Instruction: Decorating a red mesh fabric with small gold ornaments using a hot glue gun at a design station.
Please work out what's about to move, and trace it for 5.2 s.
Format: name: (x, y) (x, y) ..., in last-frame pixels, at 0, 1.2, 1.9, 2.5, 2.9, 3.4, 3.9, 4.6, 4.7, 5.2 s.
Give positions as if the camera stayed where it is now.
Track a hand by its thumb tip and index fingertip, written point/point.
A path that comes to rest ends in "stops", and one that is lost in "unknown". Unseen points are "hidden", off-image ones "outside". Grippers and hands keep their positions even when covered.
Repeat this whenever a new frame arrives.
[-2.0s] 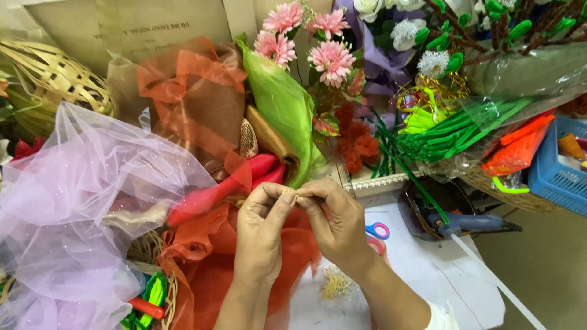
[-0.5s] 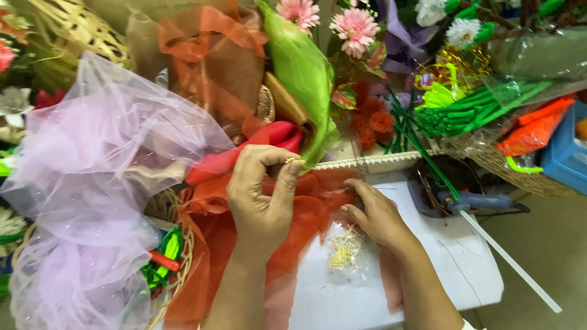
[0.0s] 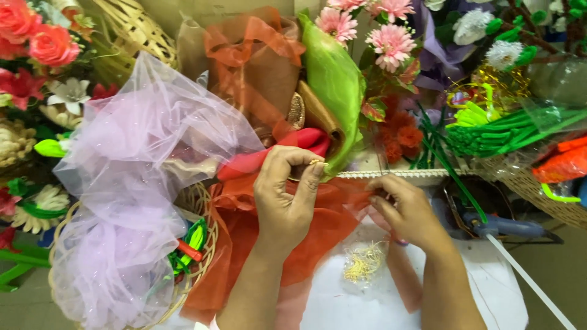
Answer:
small bunch of gold stamens: (317, 163) (343, 169) (307, 149) (276, 140) (275, 139) (292, 145) (328, 161) (339, 162) (341, 162) (352, 164)
red mesh fabric sheet: (257, 234) (261, 225) (295, 226) (282, 227) (284, 228) (289, 229) (308, 224) (266, 213) stops
clear bag of gold stamens: (363, 266) (363, 266) (363, 266) (363, 266) (354, 252) (370, 236) stops
thin craft wire: (381, 170) (374, 152) (384, 157) hidden hidden hidden hidden hidden hidden hidden
left hand: (319, 162)/(320, 163) (344, 170)/(346, 170) (308, 149)/(310, 145) (277, 143)/(273, 143) (272, 142)/(272, 142) (289, 148)/(293, 147) (330, 160)/(332, 165) (339, 167)/(340, 172) (343, 165)/(343, 166) (353, 169)/(354, 158)
right hand: (373, 200)/(366, 190) (393, 161)/(385, 161) (391, 162)/(386, 145) (373, 241)/(370, 237) (359, 264)/(350, 239) (393, 243)/(387, 229) (368, 198)/(361, 181) (350, 169)/(350, 164) stops

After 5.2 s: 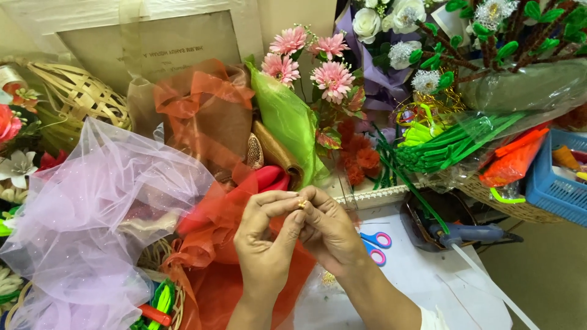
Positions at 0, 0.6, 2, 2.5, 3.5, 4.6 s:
small bunch of gold stamens: (303, 204) (214, 222) (298, 198) (296, 198) (293, 202) (291, 200)
left hand: (300, 212)/(300, 201) (221, 219)/(219, 223) (300, 202)/(299, 202) (300, 201)/(299, 200) (299, 205)/(296, 202) (290, 200)/(294, 203)
right hand: (304, 206)/(304, 204) (335, 192)/(329, 190) (309, 218)/(308, 213) (303, 204)/(297, 208) (301, 203)/(297, 213) (298, 205)/(293, 206)

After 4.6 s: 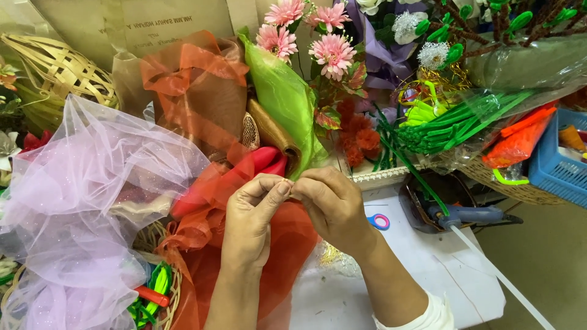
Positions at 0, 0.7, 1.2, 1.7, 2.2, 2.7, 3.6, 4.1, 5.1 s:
small bunch of gold stamens: (289, 182) (289, 182) (290, 186) (300, 195) (291, 184) (291, 185) (297, 182) (300, 185) (296, 209)
left hand: (287, 183)/(292, 186) (287, 183)/(290, 186) (290, 189)/(293, 189) (299, 200)/(303, 200) (287, 183)/(290, 185) (292, 187)/(293, 180) (299, 190)/(296, 177) (298, 199)/(295, 178) (299, 209)/(295, 207)
right hand: (296, 188)/(291, 189) (293, 186)/(294, 187) (293, 188)/(298, 192) (303, 197)/(312, 190) (297, 181)/(298, 180) (297, 188)/(294, 187) (302, 185)/(302, 182) (303, 188)/(298, 184) (300, 209)/(297, 212)

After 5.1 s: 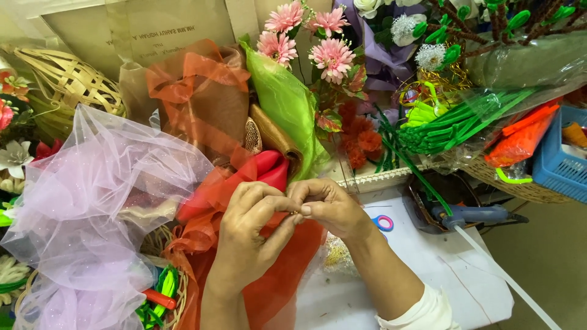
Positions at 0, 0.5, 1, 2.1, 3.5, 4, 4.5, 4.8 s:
small bunch of gold stamens: (296, 212) (287, 197) (287, 195) (292, 197) (299, 195) (297, 198) (295, 209) (301, 207)
left hand: (300, 212)/(296, 210) (285, 200)/(286, 201) (284, 199)/(286, 200) (288, 200)/(287, 212) (293, 196)/(298, 204) (293, 200)/(297, 208) (291, 210)/(291, 221) (297, 212)/(297, 219)
right hand: (301, 211)/(298, 215) (296, 197)/(293, 201) (297, 196)/(293, 201) (298, 199)/(297, 202) (308, 193)/(307, 198) (304, 199)/(304, 201) (306, 210)/(302, 210) (311, 213)/(307, 209)

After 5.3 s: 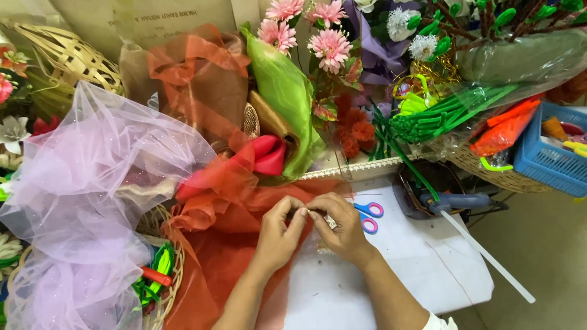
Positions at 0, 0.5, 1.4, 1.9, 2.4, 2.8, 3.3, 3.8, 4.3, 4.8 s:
small bunch of gold stamens: (306, 210) (302, 210) (299, 215) (295, 216) (297, 219) (334, 253) (326, 242) (317, 231) (309, 220) (303, 225)
red mesh flower: hidden hidden hidden hidden (354, 124) (349, 134) (366, 229) (377, 241) (352, 207) (334, 205)
clear bag of gold stamens: (326, 238) (326, 238) (326, 238) (326, 238) (326, 238) (338, 236) (339, 236) (338, 230) (325, 237) (325, 237)
blue and pink scissors: (363, 213) (363, 213) (363, 213) (363, 213) (363, 213) (363, 213) (353, 210) (374, 217) stops
left hand: (303, 210)/(306, 215) (299, 209)/(302, 215) (296, 216)/(296, 223) (294, 214)/(293, 222) (295, 216)/(295, 223) (331, 251)/(333, 257) (333, 251)/(327, 250) (333, 246)/(329, 246) (304, 219)/(305, 223) (301, 222)/(304, 226)
right hand: (311, 211)/(306, 208) (305, 211)/(301, 208) (306, 215)/(304, 215) (335, 185)/(331, 180) (370, 155)/(355, 129) (355, 153)/(351, 135) (378, 228)/(359, 210) (385, 241)/(378, 236) (366, 202)/(356, 193) (345, 198)/(340, 187)

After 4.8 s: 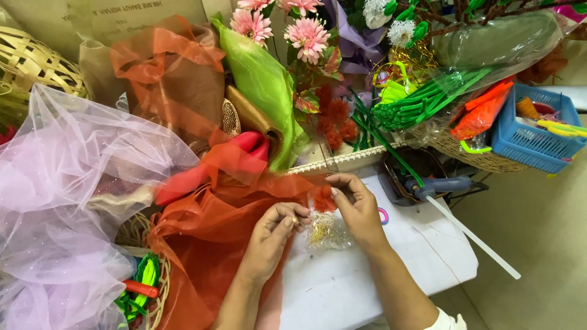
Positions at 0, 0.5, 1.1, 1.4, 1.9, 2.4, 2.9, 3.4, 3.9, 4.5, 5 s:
small bunch of gold stamens: (294, 221) (292, 225) (298, 219) (290, 213) (290, 212) (288, 214) (286, 215) (284, 213) (282, 211) (283, 207) hidden
red mesh flower: (324, 198) (324, 194) (305, 199) (303, 202) (304, 203) (309, 201) (308, 201) (309, 204) (305, 201) (299, 205) (295, 207)
left hand: (292, 218)/(295, 222) (290, 225)/(295, 226) (294, 217)/(299, 221) (289, 213)/(290, 216) (289, 212)/(291, 218) (287, 214)/(291, 218) (285, 212)/(286, 215) (283, 210)/(286, 214) stops
right hand: (334, 191)/(328, 179) (320, 196)/(320, 184) (321, 198)/(321, 190) (320, 200)/(316, 190) (307, 218)/(304, 197) (321, 196)/(318, 199) (319, 198)/(313, 196) (324, 195)/(311, 193) (320, 199)/(312, 192) (311, 209)/(315, 195) (306, 218)/(311, 195)

